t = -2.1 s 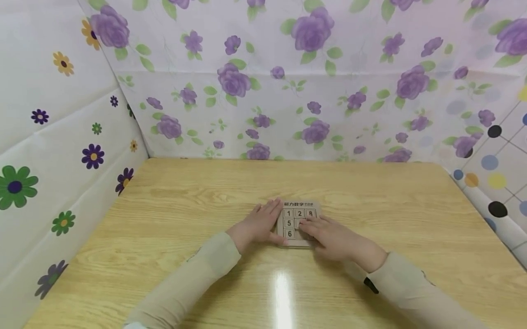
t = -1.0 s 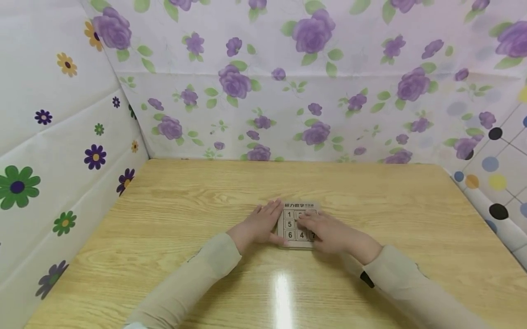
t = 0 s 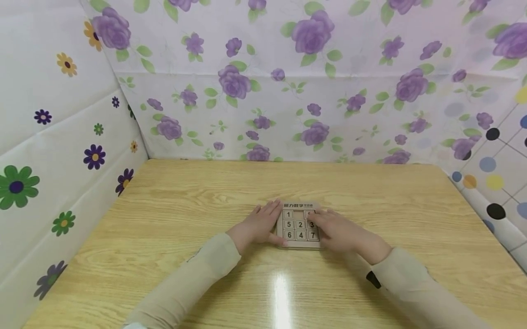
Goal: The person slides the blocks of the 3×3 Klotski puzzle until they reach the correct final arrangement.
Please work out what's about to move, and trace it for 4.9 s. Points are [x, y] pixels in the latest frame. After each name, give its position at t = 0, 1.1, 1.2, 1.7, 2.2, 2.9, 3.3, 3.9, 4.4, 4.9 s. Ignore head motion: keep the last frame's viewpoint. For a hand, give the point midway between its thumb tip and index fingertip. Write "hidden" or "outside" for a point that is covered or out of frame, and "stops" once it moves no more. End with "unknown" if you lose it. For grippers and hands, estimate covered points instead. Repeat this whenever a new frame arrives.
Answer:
wooden tile number 3: [312, 225] [312, 224] [311, 222] [311, 214] stops
wooden tile number 4: [301, 235] [301, 235] [301, 235] [301, 235] [301, 235] [301, 235] [304, 234] [313, 235] stops
wooden tile number 7: [313, 235] [313, 235] [313, 235] [313, 235] [312, 234] [311, 224] stops
right hand: [310, 224] [310, 236] [310, 235] [309, 230] [316, 245] [307, 238] [307, 243] [312, 239] [302, 236] [304, 241]

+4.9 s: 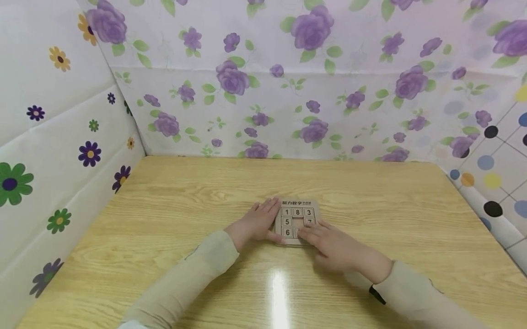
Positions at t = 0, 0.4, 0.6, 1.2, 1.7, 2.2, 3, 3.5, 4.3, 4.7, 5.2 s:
wooden tile number 2: [299, 232] [300, 233] [300, 233] [300, 233] [300, 233] [300, 233] [300, 233] [300, 233] [300, 233] [300, 232] [311, 233]
wooden tile number 3: [309, 212] [309, 212] [309, 212] [309, 212] [304, 212] [298, 212] stops
wooden tile number 4: [311, 233] [311, 233] [311, 233] [311, 233] [311, 233] [311, 233] [311, 233] [311, 229] [310, 222] stops
right hand: [302, 239] [298, 225] [298, 225] [303, 224] unknown

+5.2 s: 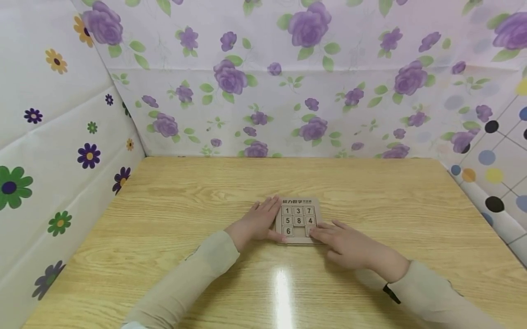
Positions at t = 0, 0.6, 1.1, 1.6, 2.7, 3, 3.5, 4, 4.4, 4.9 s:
wooden tile number 2: [311, 231] hidden hidden [312, 231] [311, 229] [310, 221] stops
wooden tile number 4: [310, 220] [310, 220] [310, 220] [310, 221] [298, 220] stops
wooden tile number 8: [299, 220] [299, 221] [300, 231] stops
right hand: [314, 238] [301, 230] [304, 241] [308, 230] [312, 239] [309, 232] [299, 242] unknown

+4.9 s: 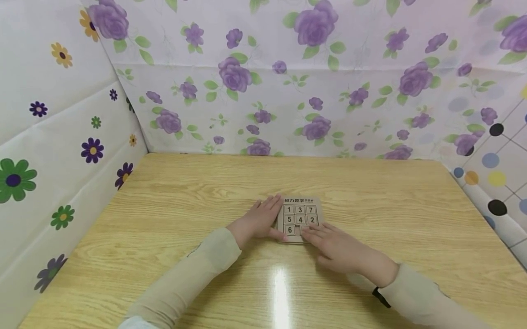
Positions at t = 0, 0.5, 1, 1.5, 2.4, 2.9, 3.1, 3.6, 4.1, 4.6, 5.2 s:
wooden tile number 2: [312, 220] [312, 220] [312, 220] [312, 220] [304, 220] stops
wooden tile number 3: [300, 210] [300, 210] [300, 210] [300, 210] [300, 210] [300, 210] [300, 210] [300, 210] [300, 210] [302, 209] [312, 210]
wooden tile number 4: [301, 219] [301, 219] [301, 221] [302, 230] stops
right hand: [306, 241] [312, 239] [303, 232] [305, 243] [306, 229] [308, 220] [310, 219] [312, 227] [308, 222] [301, 219] [310, 220]

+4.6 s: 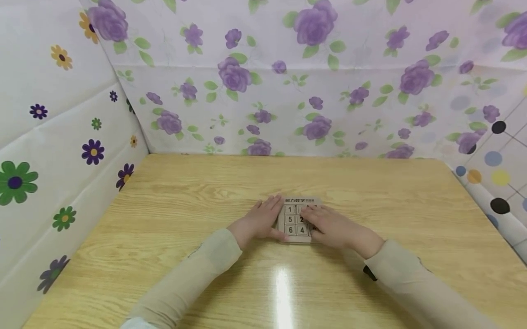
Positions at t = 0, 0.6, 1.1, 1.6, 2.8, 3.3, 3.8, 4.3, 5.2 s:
wooden tile number 4: [302, 230] [302, 230] [302, 230] [302, 230] [302, 229] [302, 223] [301, 220] stops
wooden tile number 8: [314, 230] [314, 230] hidden hidden hidden hidden hidden [314, 230] [303, 230]
right hand: [301, 219] [311, 220] [304, 228] [301, 227] [301, 232] [300, 230] [302, 231] [312, 241] [311, 230]

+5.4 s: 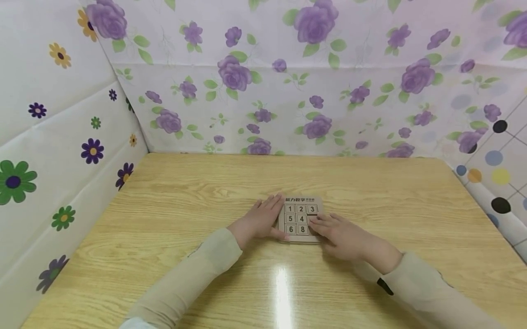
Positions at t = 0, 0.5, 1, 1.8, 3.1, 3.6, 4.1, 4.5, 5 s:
wooden tile number 4: [302, 218] [302, 218] [302, 220] [313, 220] stops
wooden tile number 5: [291, 218] [291, 218] [291, 218] [291, 218] [302, 220] stops
wooden tile number 6: [291, 229] [291, 229] [291, 229] [291, 229] [291, 229] [290, 224] [290, 219] stops
wooden tile number 8: [303, 229] [303, 229] [303, 229] [303, 229] hidden hidden hidden [303, 230] [292, 230]
right hand: [311, 231] [317, 241] [307, 231] [310, 229] [302, 236] [296, 240] [296, 235] [305, 243] [296, 243]

